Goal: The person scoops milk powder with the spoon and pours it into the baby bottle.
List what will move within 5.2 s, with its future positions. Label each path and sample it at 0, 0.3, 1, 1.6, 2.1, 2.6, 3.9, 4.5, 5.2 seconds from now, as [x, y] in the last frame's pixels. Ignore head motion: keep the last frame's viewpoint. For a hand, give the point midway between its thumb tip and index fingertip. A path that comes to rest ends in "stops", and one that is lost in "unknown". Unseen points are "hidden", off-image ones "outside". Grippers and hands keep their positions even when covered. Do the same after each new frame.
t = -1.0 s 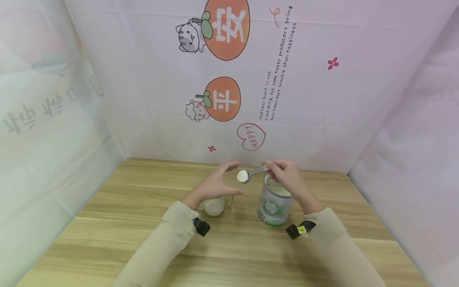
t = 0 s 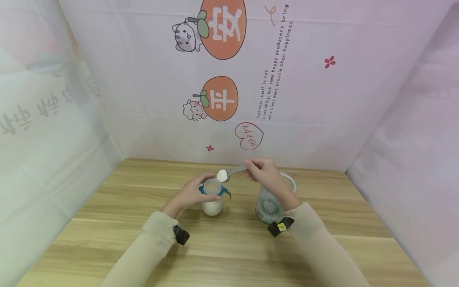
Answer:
metal measuring spoon: [232, 171] [229, 171] [223, 174] [219, 179] [217, 182] [218, 185] [217, 186] [218, 183] [224, 176]
right hand: [250, 167] [245, 168] [237, 171] [230, 175] [228, 182] [228, 187] [232, 193] [231, 189] [237, 178]

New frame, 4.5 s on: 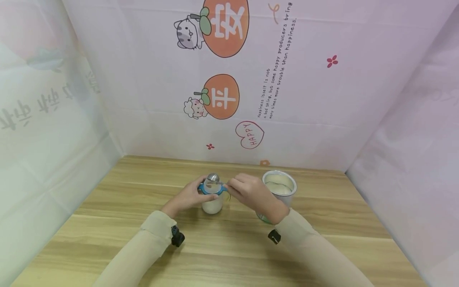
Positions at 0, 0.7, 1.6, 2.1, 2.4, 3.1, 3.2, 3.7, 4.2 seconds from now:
metal measuring spoon: [219, 182] [225, 175] [237, 171] [248, 170] [256, 169] [276, 169] [278, 169] [287, 174] [289, 182]
left hand: [220, 186] [220, 187] [221, 187] [223, 186] [227, 183] [240, 178] [241, 178] [255, 179] [267, 183]
right hand: [231, 188] [238, 177] [252, 170] [263, 167] [271, 163] [292, 164] [294, 164] [303, 169] [302, 178]

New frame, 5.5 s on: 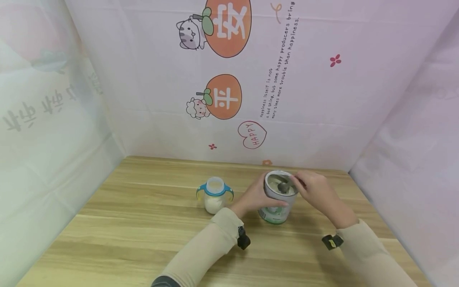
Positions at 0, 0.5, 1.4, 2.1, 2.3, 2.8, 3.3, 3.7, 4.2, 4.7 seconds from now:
metal measuring spoon: [288, 185] [283, 186] [278, 188] [278, 188] [280, 188] [282, 185] [286, 184] [287, 183] [289, 180] [290, 178]
right hand: [298, 182] [291, 184] [282, 188] [284, 188] [286, 186] [291, 181] [297, 179] [301, 178] [305, 175] [307, 174]

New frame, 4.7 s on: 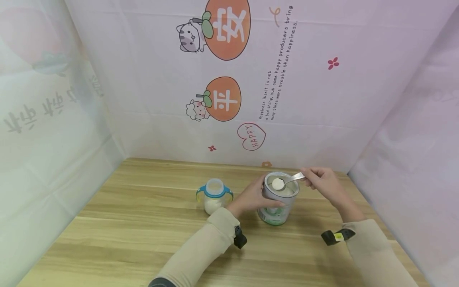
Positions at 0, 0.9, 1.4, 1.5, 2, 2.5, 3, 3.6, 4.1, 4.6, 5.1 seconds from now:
metal measuring spoon: [289, 179] [284, 175] [279, 173] [277, 173] [264, 171] [251, 172] [240, 170] [232, 171] [229, 172] [226, 173] [224, 177]
left hand: [285, 189] [275, 182] [270, 178] [269, 177] [257, 173] [239, 173] [223, 180] [222, 187] stops
right hand: [306, 175] [301, 171] [295, 168] [294, 168] [282, 168] [268, 166] [257, 167] [248, 167] [245, 170] [240, 171] [237, 175]

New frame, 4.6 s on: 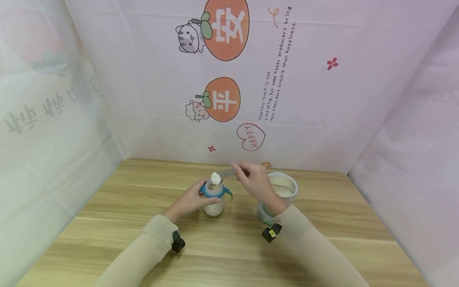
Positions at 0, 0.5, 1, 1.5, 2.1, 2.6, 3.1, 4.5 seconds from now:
metal measuring spoon: [224, 174] [223, 177] [221, 180] [220, 183] [220, 186] [218, 188] [220, 184] [229, 175]
right hand: [239, 171] [236, 175] [231, 178] [230, 186] [230, 191] [229, 193] [231, 190] [243, 172]

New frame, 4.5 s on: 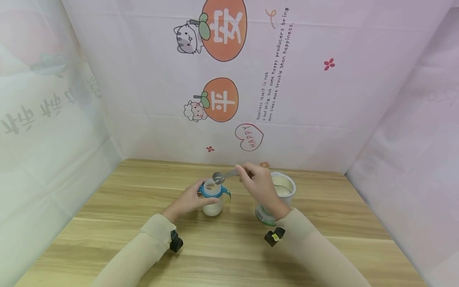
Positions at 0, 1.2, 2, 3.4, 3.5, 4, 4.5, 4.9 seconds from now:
metal measuring spoon: [227, 175] [246, 171] [265, 170] [288, 183] [287, 183] [284, 185] [281, 186] [275, 187]
left hand: [220, 189] [224, 188] [230, 180] [270, 185] [271, 185] [280, 187] stops
right hand: [241, 172] [262, 168] [282, 166] [300, 178] [299, 177] [294, 178] [291, 180] [285, 179]

